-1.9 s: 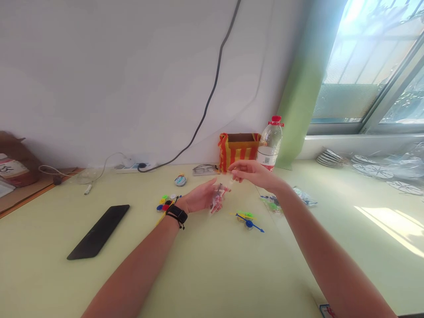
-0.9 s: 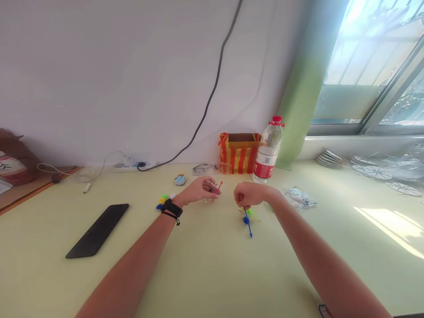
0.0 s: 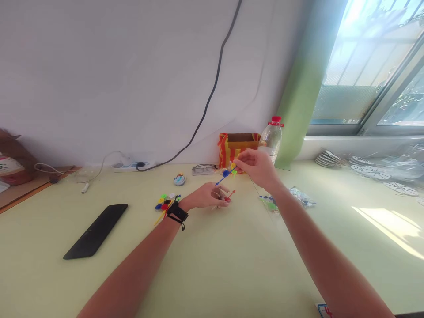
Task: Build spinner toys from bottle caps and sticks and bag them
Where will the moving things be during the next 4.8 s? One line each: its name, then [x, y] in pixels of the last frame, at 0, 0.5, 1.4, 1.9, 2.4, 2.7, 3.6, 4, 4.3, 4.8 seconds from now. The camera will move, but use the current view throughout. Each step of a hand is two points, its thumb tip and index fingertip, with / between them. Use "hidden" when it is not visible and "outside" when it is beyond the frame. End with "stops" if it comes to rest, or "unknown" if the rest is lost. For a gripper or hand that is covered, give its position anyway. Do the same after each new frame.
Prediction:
clear zip bag: [222, 196] [222, 196] [224, 196] [224, 196] [224, 197] [223, 185] [221, 215] [220, 213] [217, 217] [218, 225]
bunch of blue, green and yellow spinners: [229, 172] [229, 173] [225, 193] [226, 194] [225, 198] [222, 186] [220, 218] [220, 216] [212, 218] [214, 227]
left hand: [230, 206]/[230, 196] [230, 206]/[230, 194] [231, 204]/[231, 198] [232, 207]/[233, 196] [231, 208]/[233, 193] [229, 200]/[231, 192] [228, 224]/[228, 213] [227, 217]/[229, 211] [224, 214]/[223, 211] [218, 214]/[216, 218]
right hand: [233, 161]/[238, 163] [232, 162]/[236, 165] [230, 170]/[232, 171] [231, 169]/[235, 175] [231, 164]/[240, 176] [243, 156]/[249, 169] [238, 203]/[234, 199] [233, 205]/[230, 204] [228, 212]/[225, 219] [229, 215]/[230, 225]

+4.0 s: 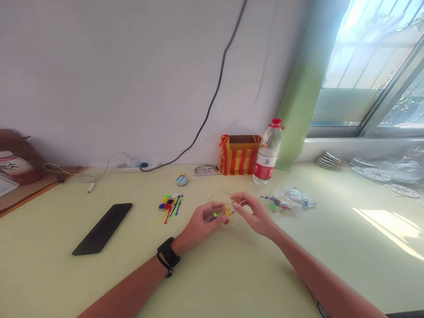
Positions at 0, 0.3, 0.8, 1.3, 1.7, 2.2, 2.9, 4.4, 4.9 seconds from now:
clear zip bag: [222, 212] [219, 216] [219, 224] [221, 230] [220, 239] [220, 237] [220, 235] [221, 228] [222, 228]
bunch of blue, green and yellow spinners: [221, 215] [214, 217] [216, 226] [218, 230] [217, 238] [217, 235] [216, 236] [217, 228] [217, 228]
left hand: [228, 216]/[230, 211] [226, 213]/[225, 211] [219, 214]/[218, 217] [224, 210]/[226, 214] [228, 213]/[229, 222] [224, 215]/[223, 217] [215, 224]/[209, 220] [219, 205]/[218, 202] [214, 204]/[216, 203]
right hand: [235, 205]/[231, 204] [230, 211]/[226, 218] [230, 214]/[231, 224] [226, 214]/[223, 216] [221, 225]/[228, 230] [229, 207]/[229, 213] [231, 204]/[232, 212] [235, 203]/[234, 197] [235, 207]/[232, 207]

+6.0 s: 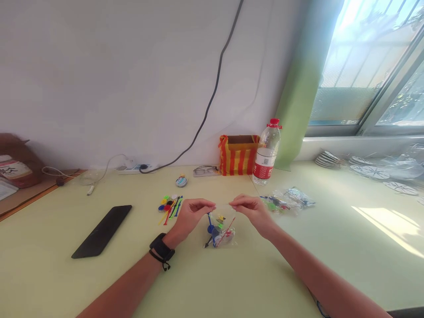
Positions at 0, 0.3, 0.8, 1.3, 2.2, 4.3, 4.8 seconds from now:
clear zip bag: [221, 228] [219, 227] [220, 229] [221, 230] [220, 229] [250, 189] [250, 189]
right hand: [233, 207]/[230, 207] [232, 207]/[227, 202] [229, 209]/[228, 208] [229, 209]/[228, 209] [227, 213]/[225, 217] [241, 206]/[240, 202] [241, 207]/[239, 201]

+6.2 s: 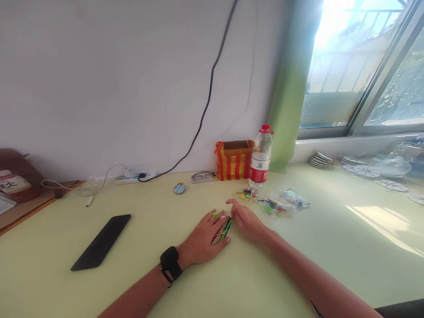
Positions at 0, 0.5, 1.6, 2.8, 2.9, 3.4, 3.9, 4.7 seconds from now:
yellow cap: [197, 217] [218, 222] [223, 210] [223, 210] [223, 210] [223, 210] [218, 223] [220, 223]
yellow stick: hidden [221, 240] [221, 240] [224, 222] [227, 221] [231, 209] [226, 219] [225, 225]
red cap: [195, 222] [215, 227] [213, 218] hidden hidden hidden hidden hidden
blue cap: [190, 220] [209, 224] hidden hidden [211, 213] [210, 211] stops
black cap: [201, 221] [223, 228] [222, 228] [220, 215] [219, 216] [214, 212] stops
green cap: [199, 213] [221, 218] hidden [228, 208] stops
white cap: [208, 215] [230, 222] [228, 214] stops
bunch of blue, green, black and white sticks: [225, 230] [231, 238] stops
left hand: [228, 241]/[233, 220] [217, 229]/[222, 211] [216, 220]/[220, 218] [214, 220]/[223, 212] [216, 221]/[224, 214] [214, 217]/[217, 214] [222, 227]/[222, 224] [225, 230]/[224, 222]
right hand: [236, 212]/[227, 207] [230, 215]/[227, 220] [230, 216]/[222, 208] [236, 216]/[238, 218] [238, 213]/[242, 215] [241, 208]/[243, 210] [238, 217]/[238, 217] [234, 225]/[234, 225]

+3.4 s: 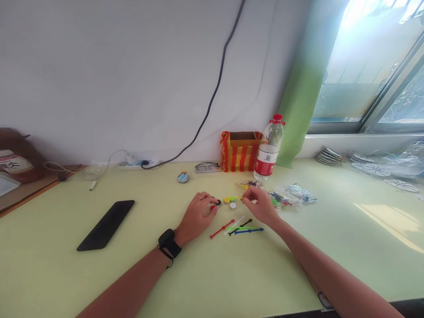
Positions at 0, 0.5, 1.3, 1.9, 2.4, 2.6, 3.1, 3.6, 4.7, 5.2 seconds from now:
yellow cap: [227, 201] [220, 214] [223, 213] [222, 213] [221, 213] [221, 212] [223, 208] stops
yellow stick: [235, 200] [230, 210] [229, 215] [228, 212] [221, 214] [221, 215] [224, 210] stops
left hand: [217, 207]/[220, 205] [225, 217]/[224, 214] [229, 221]/[227, 212] [227, 217]/[226, 213] [226, 218]/[223, 215] [226, 215]/[224, 213] [222, 208]/[223, 206] stops
right hand: [244, 200]/[247, 201] [241, 208]/[242, 209] [237, 216]/[238, 216] [233, 212]/[238, 214] [232, 215]/[236, 217] [233, 212]/[236, 214] [235, 207]/[230, 192] [235, 204]/[245, 217] [232, 216]/[228, 193] [231, 209]/[238, 216]

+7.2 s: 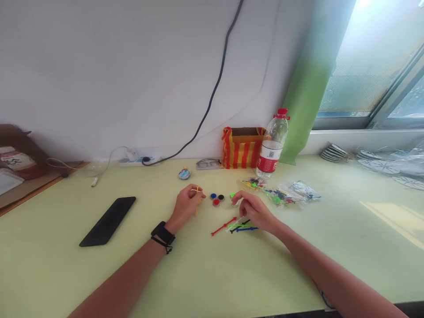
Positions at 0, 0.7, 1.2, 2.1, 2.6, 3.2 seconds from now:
yellow cap: [197, 196] hidden hidden [192, 203] stops
yellow stick: [197, 201] hidden hidden [190, 206] stops
red cap: [216, 202] [217, 204] [215, 202] [221, 207] [225, 211] [225, 207]
red stick: [224, 226] [221, 226] [225, 203] [223, 207] [224, 214] [227, 209]
left hand: [204, 193]/[203, 193] [218, 207]/[222, 206] [221, 206]/[222, 202] [227, 213]/[229, 208] [227, 212]/[230, 210] [226, 208]/[225, 203]
right hand: [242, 205]/[235, 204] [235, 221]/[234, 226] [236, 201]/[239, 205] [230, 209]/[232, 213] [232, 206]/[232, 209] [236, 200]/[230, 205]

